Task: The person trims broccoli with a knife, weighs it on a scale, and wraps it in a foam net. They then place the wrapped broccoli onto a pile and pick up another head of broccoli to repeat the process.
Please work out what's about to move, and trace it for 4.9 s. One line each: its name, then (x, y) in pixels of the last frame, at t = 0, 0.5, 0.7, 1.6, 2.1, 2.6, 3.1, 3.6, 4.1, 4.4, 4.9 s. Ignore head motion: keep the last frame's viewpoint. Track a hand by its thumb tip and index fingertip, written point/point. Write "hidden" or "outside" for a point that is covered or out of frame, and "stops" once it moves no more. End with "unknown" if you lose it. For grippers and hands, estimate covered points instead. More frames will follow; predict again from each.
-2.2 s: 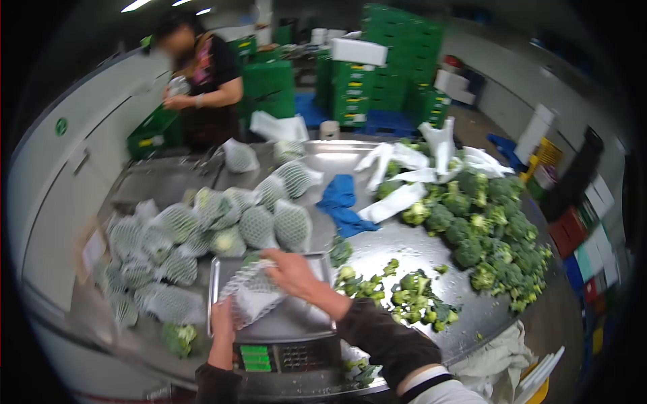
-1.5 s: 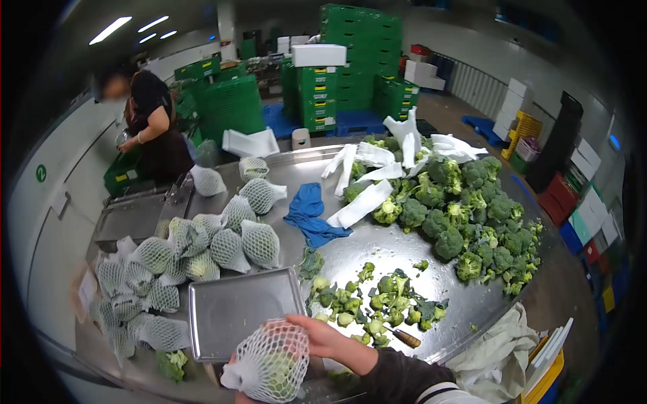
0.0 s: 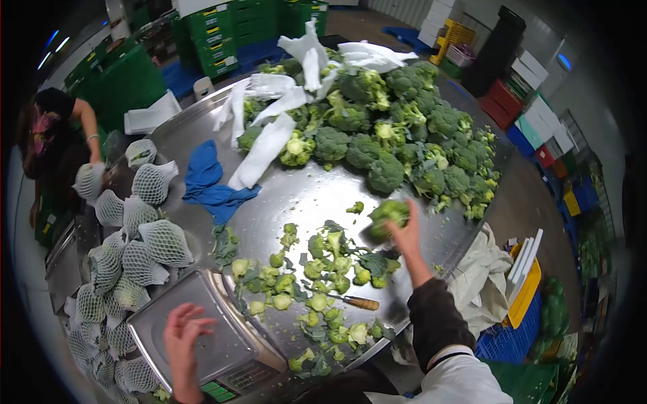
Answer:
broccoli head: (387, 219) (294, 309) (312, 314) (303, 320) stops
broccoli head: (385, 174) (385, 174) (384, 165) (177, 336) (181, 343) (195, 351) (195, 351) (195, 351) (192, 377) (242, 396) (225, 370)
white foam net: (263, 151) (263, 151) (263, 151) (263, 151) (270, 166) (317, 336) (329, 320) (276, 395) (235, 403) (248, 399) (226, 371)
left hand: (196, 326)/(190, 304) (311, 325)/(284, 297) (326, 332)/(308, 305) (196, 355)/(154, 327) (184, 339)/(144, 325) (305, 315)/(300, 306) (277, 347)/(269, 338) (261, 393)/(252, 385) (170, 397)/(173, 375) (194, 394)/(208, 377) (179, 380)/(186, 367)
right hand: (388, 224)/(406, 202) (366, 220)/(379, 193) (377, 177)/(398, 151) (295, 180)/(300, 161) (274, 150)/(279, 138) (292, 309)/(275, 287) (280, 313)/(272, 310) (241, 375)/(236, 379) (216, 389)/(200, 380) (239, 387)/(228, 390) (242, 366)/(242, 374)

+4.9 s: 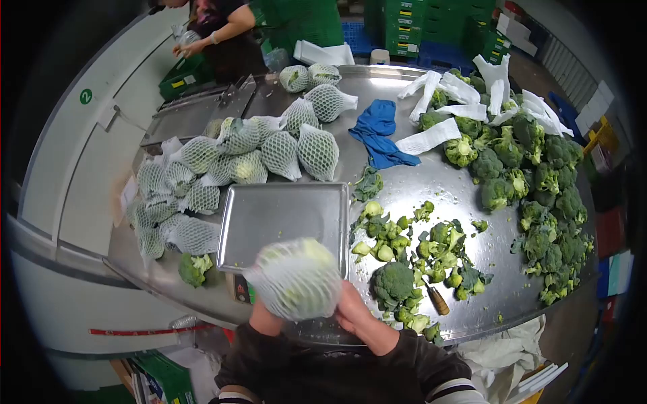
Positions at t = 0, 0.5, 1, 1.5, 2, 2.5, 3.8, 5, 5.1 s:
broccoli head: (298, 278) (205, 126) (259, 85) stops
white foam net: (293, 281) (205, 126) (259, 85) stops
broccoli head: (495, 194) (495, 194) (482, 193) (295, 226) (292, 233) (292, 233) (292, 233) (271, 271) (251, 236)
white foam net: (429, 136) (429, 136) (429, 136) (429, 136) (429, 123) (370, 286) (315, 328) (269, 271) (249, 234)
left hand: (255, 257)/(275, 250) (180, 127)/(185, 128) (264, 155)/(255, 134) (300, 259)/(286, 209) (311, 239)/(285, 189) (377, 268)/(380, 260) (298, 286)/(315, 288) (247, 264)/(263, 253) (241, 240)/(257, 229)
right hand: (329, 280)/(320, 288) (453, 224)/(454, 220) (473, 195)/(496, 184) (415, 166)/(413, 159) (420, 156)/(425, 143) (396, 245)/(403, 220) (332, 288)/(318, 294) (313, 279)/(300, 284) (315, 273)/(306, 279)

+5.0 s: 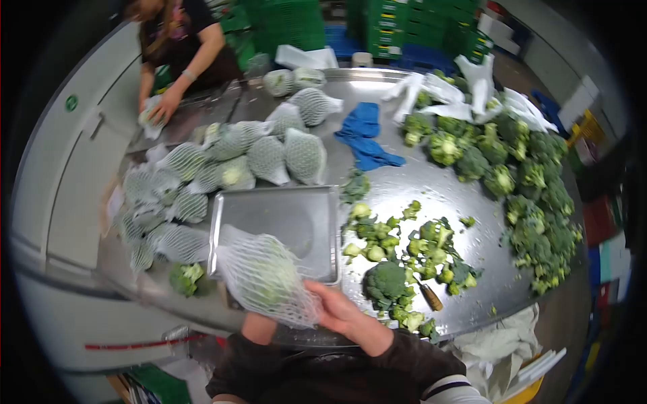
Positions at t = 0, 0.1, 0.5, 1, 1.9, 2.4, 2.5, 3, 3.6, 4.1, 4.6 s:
broccoli head: (265, 277) (243, 242) (191, 134) (204, 122) stops
white foam net: (263, 277) (241, 240) (191, 133) (204, 122) stops
broccoli head: (444, 147) (444, 147) (444, 147) (436, 149) (289, 223) (296, 219) (296, 219) (296, 219) (296, 219) (298, 210) (304, 297)
white foam net: (447, 110) (447, 110) (447, 110) (447, 110) (447, 110) (415, 203) (391, 246) (396, 299) (302, 330) (299, 226) (302, 290)
left hand: (239, 271)/(255, 259) (233, 247)/(248, 235) (170, 142)/(179, 138) (228, 139)/(219, 127) (290, 255)/(284, 206) (345, 235)/(331, 190) (373, 242)/(365, 209) (353, 265)/(357, 253) (287, 278)/(299, 280) (267, 209)/(267, 205) (265, 256)/(300, 260)
right hand: (308, 282)/(295, 288) (310, 276)/(300, 283) (431, 203)/(429, 202) (442, 159)/(440, 143) (454, 118)/(460, 116) (424, 190)/(431, 175) (401, 221)/(410, 195) (376, 253)/(369, 246) (327, 307)/(312, 309) (327, 222)/(329, 212) (332, 252)/(311, 261)

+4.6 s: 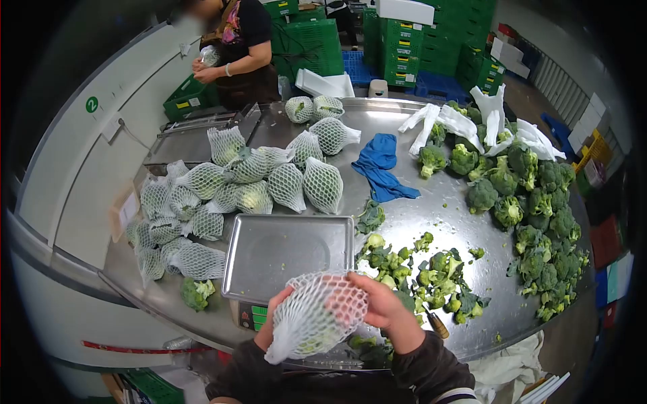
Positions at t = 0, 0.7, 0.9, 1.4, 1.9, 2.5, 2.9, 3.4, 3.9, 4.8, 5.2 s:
broccoli head: (318, 321) (273, 134) (276, 136) (275, 128) stops
white foam net: (316, 314) (273, 132) (275, 137) (275, 128) stops
broccoli head: (463, 159) (463, 159) (463, 159) (453, 171) (332, 216) (292, 250) (295, 242) (295, 242) (295, 242) (281, 266) (302, 313)
white foam net: hidden hidden hidden hidden hidden (447, 235) (364, 326) (397, 322) (324, 337) (280, 305) (299, 313)
left hand: (284, 281)/(316, 286) (252, 136)/(264, 130) (260, 128)/(263, 131) (335, 158)/(326, 147) (326, 212)/(323, 194) (299, 271)/(288, 227) (380, 306)/(378, 294) (361, 312)/(362, 295) (288, 299)/(297, 297) (248, 263)/(273, 254) (275, 287)/(300, 281)
right hand: (349, 281)/(327, 288) (442, 208)/(443, 202) (457, 178)/(463, 162) (449, 188)/(461, 168) (471, 161)/(482, 152) (464, 207)/(473, 190) (390, 287)/(398, 269) (363, 305)/(361, 292) (346, 317)/(326, 321) (309, 271)/(304, 261) (343, 273)/(323, 278)

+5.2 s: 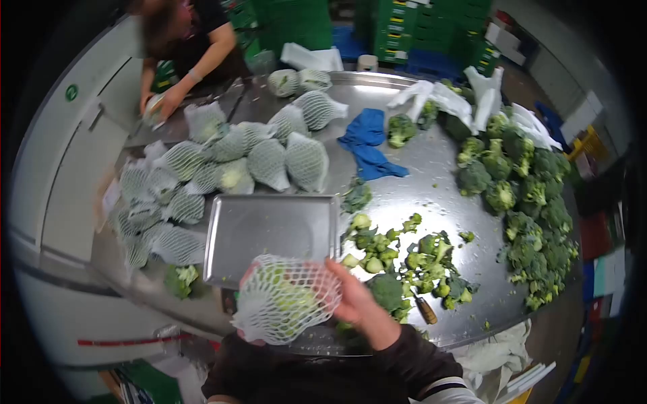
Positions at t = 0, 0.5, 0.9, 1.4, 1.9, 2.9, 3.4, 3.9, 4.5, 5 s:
broccoli head: (285, 301) (258, 145) (245, 111) (257, 85) stops
white foam net: (283, 299) (256, 144) (244, 110) (257, 85) stops
broccoli head: (473, 178) (473, 178) (473, 171) (406, 200) (268, 241) (258, 243) stops
broccoli head: hidden (493, 150) (493, 150) (493, 150) (468, 170) (459, 181) stops
white foam net: hidden hidden hidden hidden hidden (346, 225) (347, 306) (368, 319) (329, 322) (298, 324)
left hand: (255, 276)/(281, 269) (235, 146)/(248, 137) (231, 111)/(234, 114) (361, 206)/(357, 190) (264, 249)/(253, 218) (356, 209)/(362, 208) (358, 299)/(370, 301) (340, 308)/(344, 301) (293, 328)/(307, 320) (255, 310)/(255, 297)
right hand: (327, 259)/(305, 265) (406, 218)/(413, 206) (466, 174)/(491, 173) (405, 223)/(427, 195) (450, 174)/(457, 160) (386, 309)/(375, 281) (382, 283)/(385, 265) (380, 294)/(379, 281) (329, 305)/(316, 300) (312, 308)/(307, 301)

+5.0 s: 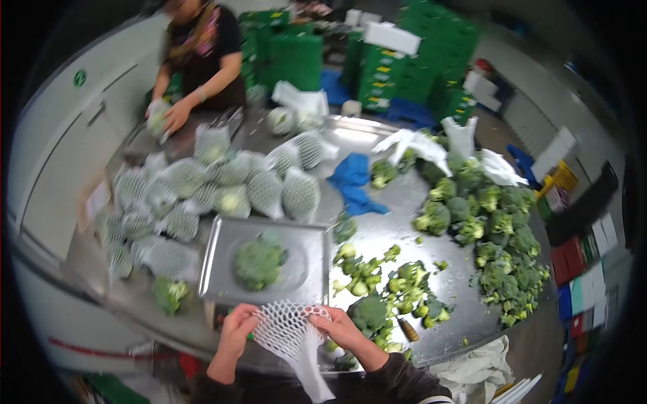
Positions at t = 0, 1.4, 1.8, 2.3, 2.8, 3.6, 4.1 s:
white foam net: (293, 338) (453, 294) stops
wooden-handled knife: (403, 324) (402, 322) (412, 317) (405, 303) (414, 310) (370, 303) (385, 310)
left hand: (257, 321)/(256, 309) (262, 285)/(254, 237) (268, 289)/(259, 239) (263, 291)/(256, 243) (264, 291)/(254, 242) (265, 297)/(251, 247) (268, 290)/(253, 240)
right hand: (313, 318)/(306, 313) (402, 331)/(409, 323) (407, 335)/(408, 330) (406, 325)/(398, 327) (408, 331)/(406, 335) (367, 324)/(364, 328) (375, 334)/(371, 331)

